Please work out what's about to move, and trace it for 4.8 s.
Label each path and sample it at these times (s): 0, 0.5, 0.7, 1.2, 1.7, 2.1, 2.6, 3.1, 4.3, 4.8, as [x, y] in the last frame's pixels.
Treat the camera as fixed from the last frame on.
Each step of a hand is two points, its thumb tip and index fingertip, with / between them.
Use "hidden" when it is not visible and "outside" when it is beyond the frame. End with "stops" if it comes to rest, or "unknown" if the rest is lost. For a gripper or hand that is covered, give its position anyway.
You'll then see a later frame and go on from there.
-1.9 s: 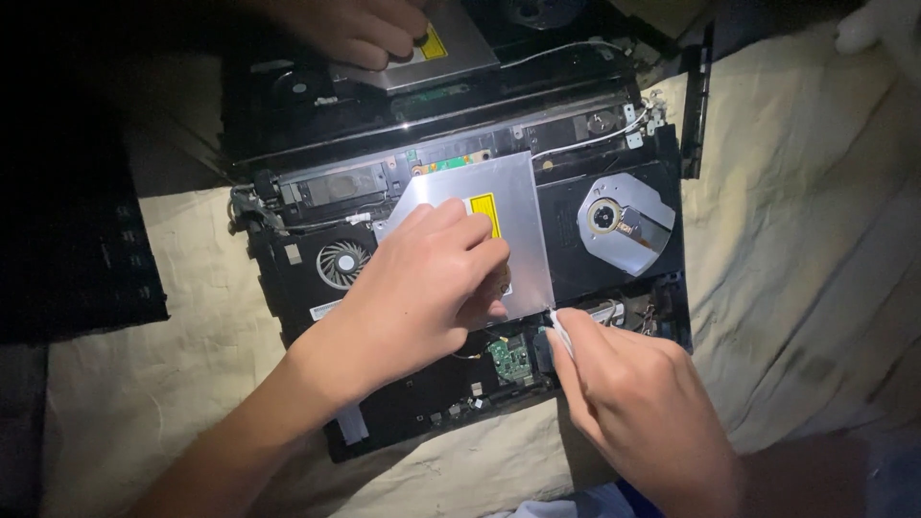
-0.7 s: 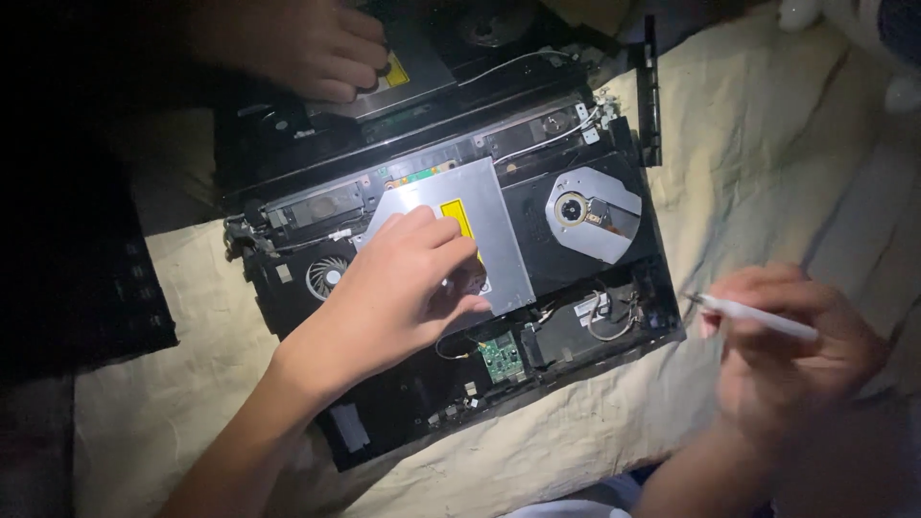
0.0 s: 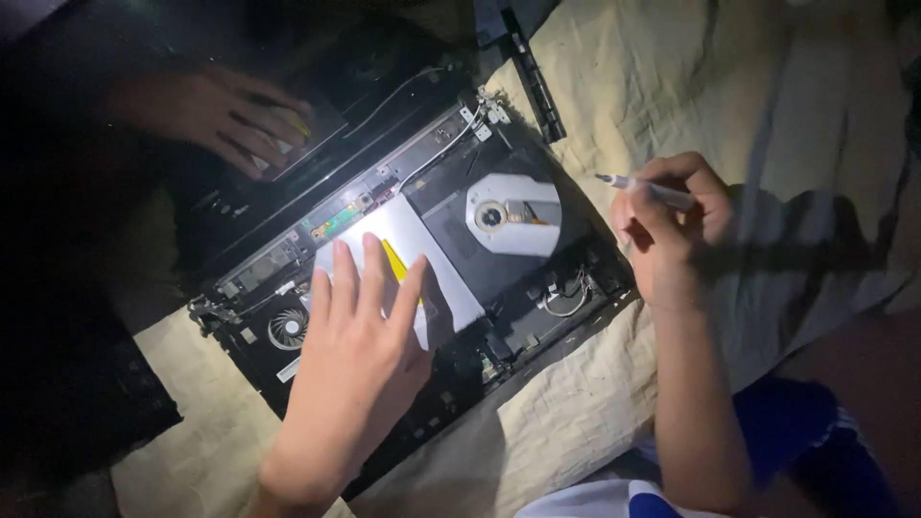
silver optical drive with black tray: [429, 259] [442, 246] [430, 252] [432, 269] [420, 269] [407, 270] stops
small white screwdriver: [652, 191] [673, 158] [690, 156] [658, 170] [631, 172] [621, 169] [582, 158] [460, 32] [441, 113] [374, 210]
left hand: [410, 344]/[417, 253] [387, 318]/[391, 278] [351, 308]/[344, 285] [344, 261]/[354, 238] [342, 252]/[346, 237] [326, 293]/[291, 262] [308, 354]/[237, 370] [328, 358]/[248, 377] [316, 358]/[249, 368] [311, 330]/[266, 286]
right hand: [634, 196]/[647, 184] [685, 163]/[665, 166] [698, 162]/[688, 161] [681, 157]/[647, 162] [662, 154]/[629, 196] [634, 164]/[634, 165] [556, 175]/[571, 133] [436, 53]/[429, 65] [438, 133]/[449, 130] [345, 265]/[337, 262]

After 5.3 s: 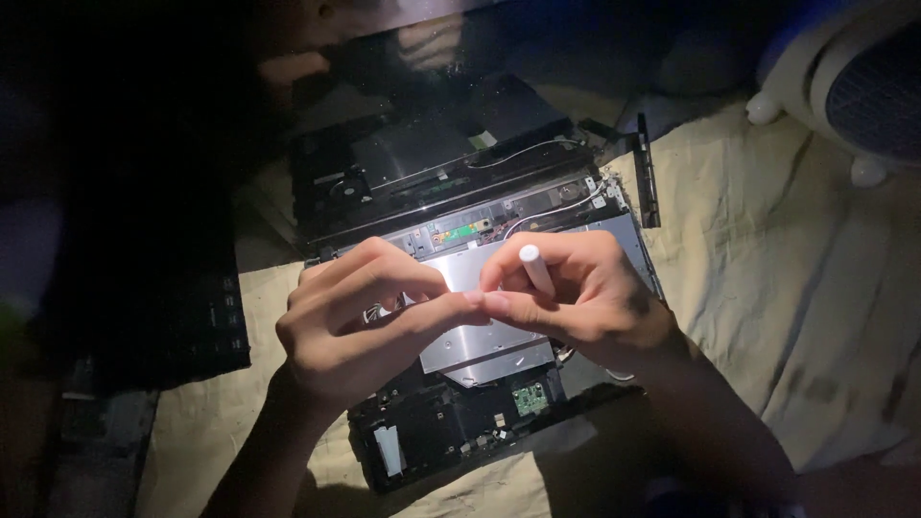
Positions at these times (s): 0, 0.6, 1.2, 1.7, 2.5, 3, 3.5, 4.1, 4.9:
small white screwdriver: [538, 272] [573, 279] [559, 343] [554, 344] [487, 293] [453, 275] [567, 247] [435, 269] [430, 268]
left hand: [475, 305]/[473, 307] [455, 288]/[441, 278] [455, 294]/[464, 294] [460, 299]/[469, 304] [376, 276]/[361, 268] [403, 276]/[372, 280] [406, 275]/[371, 278] stops
right hand: [490, 314]/[487, 306] [596, 261]/[526, 267] [531, 364]/[539, 335] [516, 357]/[527, 334] [438, 295]/[456, 295] [429, 278]/[439, 273] [528, 237]/[547, 239] [412, 275]/[424, 268] [408, 277]/[422, 268]

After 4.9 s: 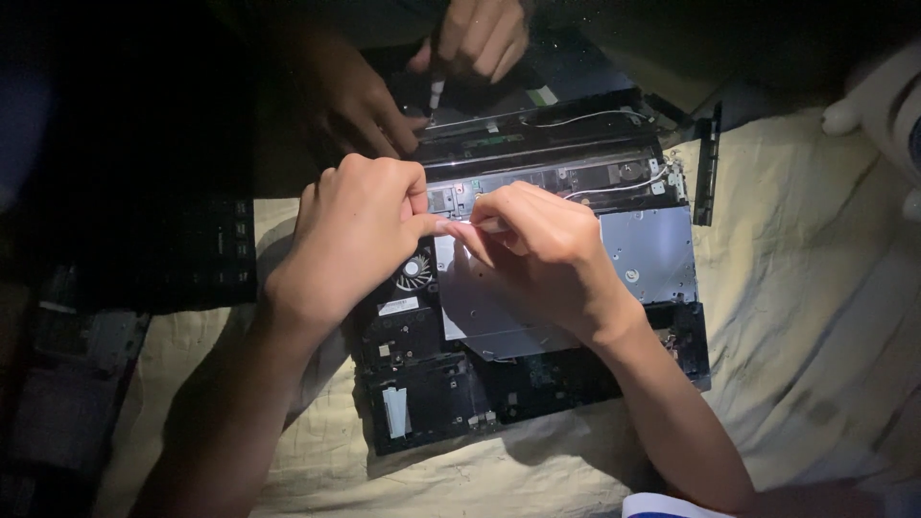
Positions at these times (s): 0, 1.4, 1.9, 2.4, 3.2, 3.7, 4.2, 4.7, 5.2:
small white screwdriver: [486, 226] [474, 225] [474, 224] [471, 224] [464, 224] [470, 222] [462, 220] stops
left hand: [450, 228]/[408, 225] [462, 247]/[482, 222] [469, 247]/[472, 211] [474, 262]/[493, 198] [439, 248]/[472, 207] [449, 244]/[466, 192] [449, 253]/[474, 197] [454, 242]/[479, 204] [437, 249]/[479, 191]
right hand: [459, 232]/[480, 224] [500, 235]/[462, 203] [428, 216]/[504, 233] [480, 225]/[495, 234] [477, 251]/[456, 223] [440, 207]/[498, 234] [465, 240]/[471, 238] [450, 205]/[489, 240] [474, 244]/[467, 239]

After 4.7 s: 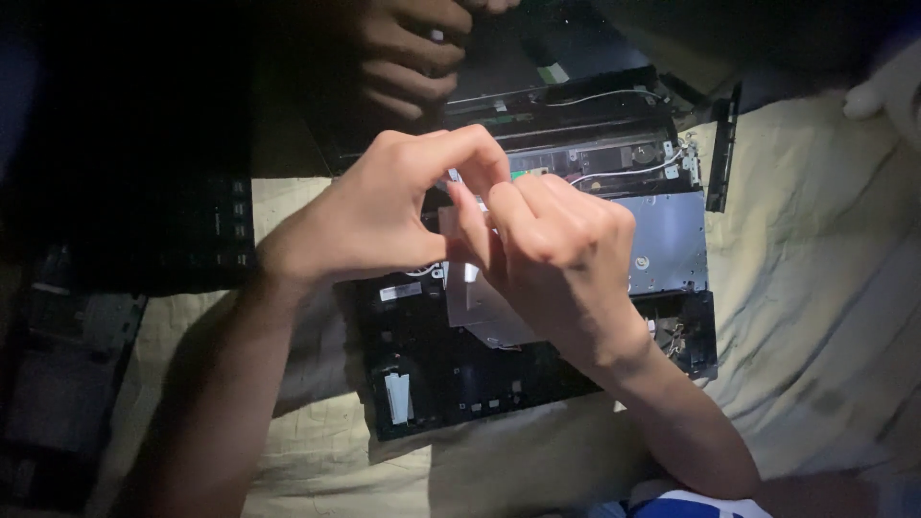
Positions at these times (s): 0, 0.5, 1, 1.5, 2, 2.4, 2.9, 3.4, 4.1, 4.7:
silver optical drive with black tray: [570, 263] [570, 263] [570, 263] [570, 263] [570, 263] [570, 263] [570, 263] [570, 263] [562, 271] [597, 283]
small white screwdriver: [482, 206] [476, 206] [464, 207] [472, 204] [471, 196] [461, 195] [471, 197] [646, 211] [731, 307] [765, 317]
left hand: [467, 229]/[495, 189] [449, 236]/[495, 176] [445, 232]/[483, 190] [465, 222]/[477, 185] [442, 225]/[468, 169] [434, 199]/[455, 169] [419, 191]/[444, 155] [431, 195]/[435, 165] [441, 199]/[417, 204] [436, 210]/[424, 206]
right hand: [465, 189]/[504, 228] [490, 231]/[484, 225] [467, 226]/[468, 211] [466, 214]/[474, 209] [482, 243]/[484, 225] [471, 228]/[474, 221] [476, 210]/[484, 217] [626, 221]/[650, 198] [696, 293]/[706, 273] [725, 308]/[729, 296]

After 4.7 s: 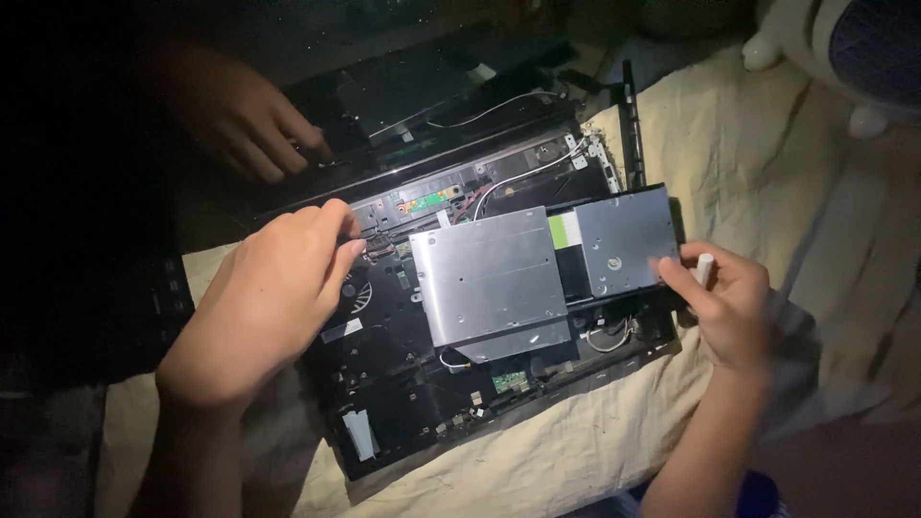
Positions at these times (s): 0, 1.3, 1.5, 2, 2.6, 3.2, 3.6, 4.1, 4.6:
small white screwdriver: [704, 269] [719, 291] [697, 294] [700, 293] [703, 281] [776, 262] [631, 351] [569, 356] [573, 362]
left hand: [349, 245]/[339, 243] [394, 311]/[380, 295] [396, 307]/[394, 297] [446, 283]/[447, 178] [378, 337]/[434, 189] [465, 311]/[499, 246] [521, 324]/[534, 262] [511, 324]/[529, 269] [511, 321]/[530, 269]
right hand: [666, 268]/[668, 256] [666, 294]/[668, 275] [647, 283]/[659, 275] [660, 284]/[653, 268] [677, 298]/[678, 230] [755, 259]/[743, 254] [621, 341]/[626, 354] [551, 364]/[557, 354] [554, 373]/[560, 359]

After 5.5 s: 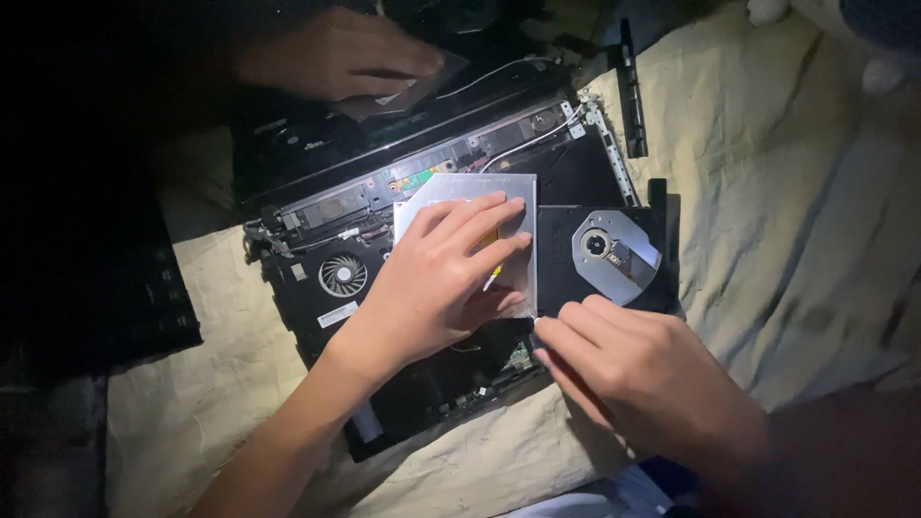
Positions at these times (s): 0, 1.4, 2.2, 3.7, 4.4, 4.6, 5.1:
small white screwdriver: [544, 332] [539, 327] [544, 335] [650, 239] [635, 259] [634, 267] [624, 265]
left hand: [512, 291]/[521, 242] [509, 298]/[515, 239] [506, 301]/[511, 240] [505, 285]/[516, 235] [508, 279]/[518, 229] [505, 278]/[518, 231] [493, 285]/[518, 236]
right hand: [549, 357]/[545, 337] [555, 365]/[549, 343] [534, 350]/[538, 323] [611, 233]/[641, 217] [601, 244]/[628, 251] [597, 257]/[621, 257] [603, 253]/[622, 242]

